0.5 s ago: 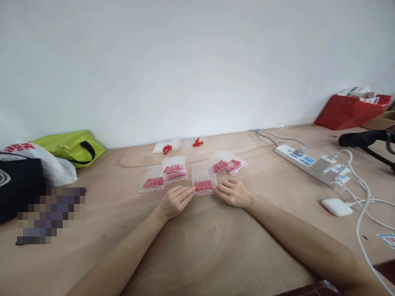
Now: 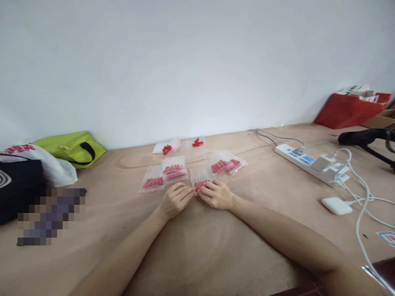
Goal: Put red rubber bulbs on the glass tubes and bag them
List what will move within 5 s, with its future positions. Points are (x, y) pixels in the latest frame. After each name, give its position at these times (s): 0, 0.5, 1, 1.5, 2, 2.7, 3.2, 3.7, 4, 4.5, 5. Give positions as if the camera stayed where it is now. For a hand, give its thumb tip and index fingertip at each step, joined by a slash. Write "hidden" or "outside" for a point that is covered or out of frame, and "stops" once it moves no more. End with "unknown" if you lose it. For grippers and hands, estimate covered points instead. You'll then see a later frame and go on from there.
clear bag of red-bulbed glass droppers: (202, 180) (201, 180) (201, 179) (200, 175) (197, 166) (197, 166) (197, 166) (197, 166) (197, 166) (197, 166) hidden
clear bag of red-bulbed glass droppers: (218, 164) (218, 164) (218, 164) (216, 166) (220, 187) (210, 185) (209, 183) (209, 182) (207, 182) (209, 182) (196, 165)
clear bag of red-bulbed glass droppers: (232, 163) (232, 163) (232, 163) (232, 163) (232, 163) (232, 163) (232, 163) (232, 163) (232, 163) (232, 163) (214, 178)
left hand: (192, 194)/(196, 195) (192, 194)/(196, 195) (190, 192)/(193, 195) (201, 186)/(207, 181) (207, 187)/(210, 181) (201, 198)/(205, 198) (202, 196)/(203, 198) (202, 195)/(204, 197) (201, 195)/(202, 196) (200, 194)/(201, 196) (201, 192)/(203, 181)
right hand: (200, 195)/(200, 194) (202, 195)/(203, 195) (215, 187)/(219, 190) (222, 172)/(218, 170) (232, 196)/(225, 198) (220, 197)/(217, 193) (213, 196)/(212, 195) (206, 193)/(209, 196) (216, 188)/(220, 191) (221, 189)/(227, 188) (227, 180)/(222, 182)

